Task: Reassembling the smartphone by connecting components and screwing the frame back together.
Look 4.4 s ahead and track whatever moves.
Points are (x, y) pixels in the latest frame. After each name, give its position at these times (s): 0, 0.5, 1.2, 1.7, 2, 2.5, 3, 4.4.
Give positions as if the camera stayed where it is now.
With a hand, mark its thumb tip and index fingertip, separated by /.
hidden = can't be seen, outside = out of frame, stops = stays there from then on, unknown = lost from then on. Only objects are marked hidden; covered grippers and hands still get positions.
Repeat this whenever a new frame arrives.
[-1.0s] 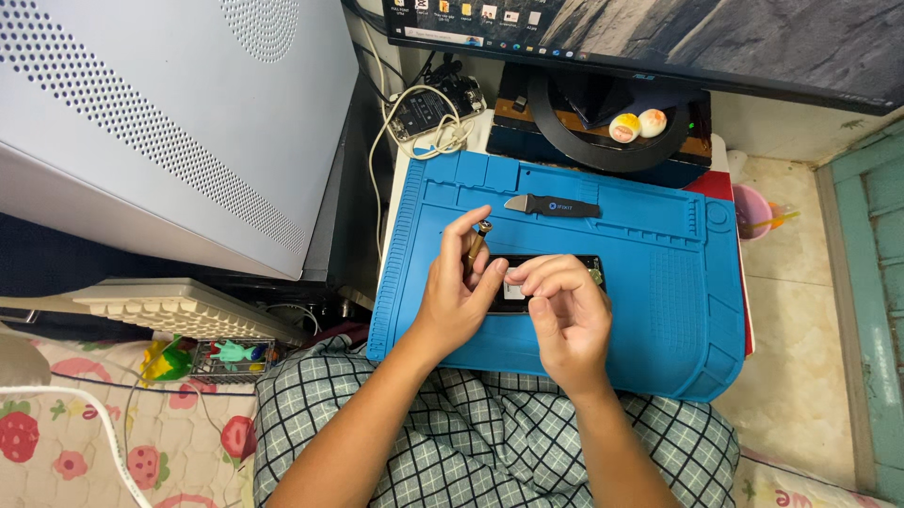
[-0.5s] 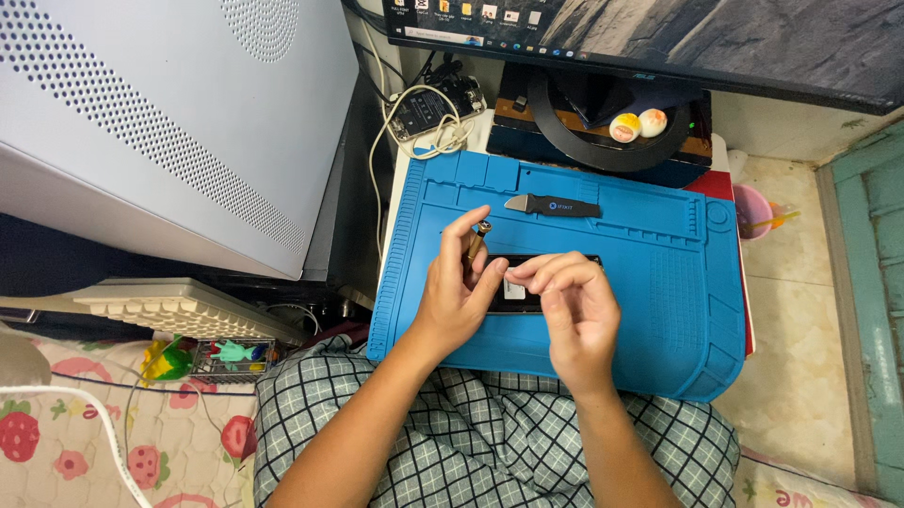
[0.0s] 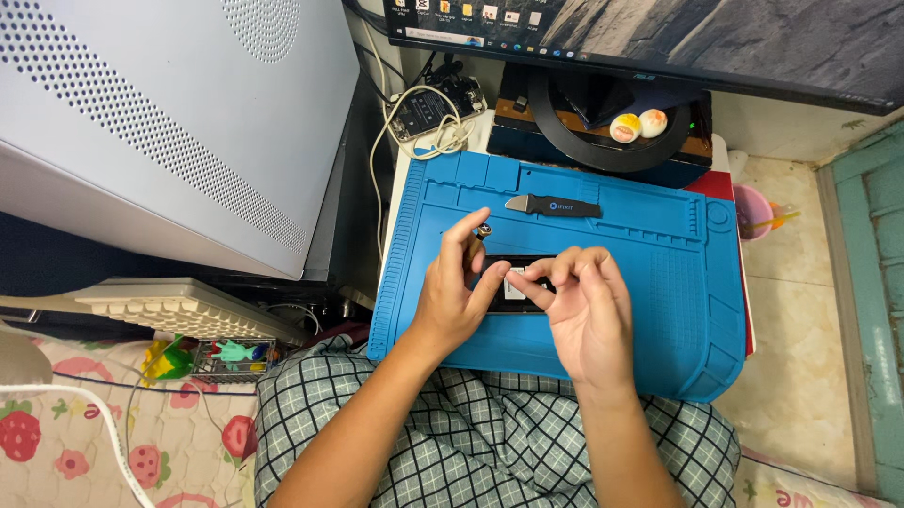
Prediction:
gold precision screwdriver: (472, 251) (473, 252) (472, 253) (483, 255) (460, 254) (469, 272) (467, 275) (462, 261)
left hand: (505, 263)/(484, 214) (505, 263)/(485, 216) (506, 263)/(486, 215) (518, 276)/(494, 217) (494, 255)/(471, 207) (496, 274)/(475, 217) (497, 280)/(473, 221) (491, 263)/(471, 213)
right hand: (589, 264)/(579, 278) (589, 264)/(582, 276) (585, 267)/(578, 279) (583, 269)/(573, 281) (535, 289)/(537, 285) (495, 306)/(503, 291) (496, 304)/(497, 290) (496, 298)/(485, 278)

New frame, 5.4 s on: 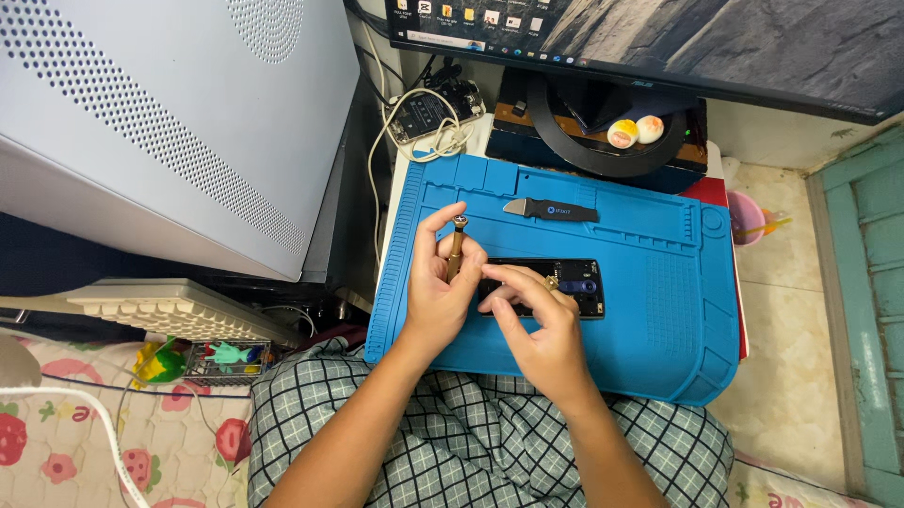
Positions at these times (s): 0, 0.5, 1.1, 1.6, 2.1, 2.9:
left hand: (482, 251)/(464, 208) (480, 253)/(463, 209) (478, 250)/(460, 209) (484, 255)/(467, 218) (484, 259)/(470, 226) (485, 262)/(471, 231)

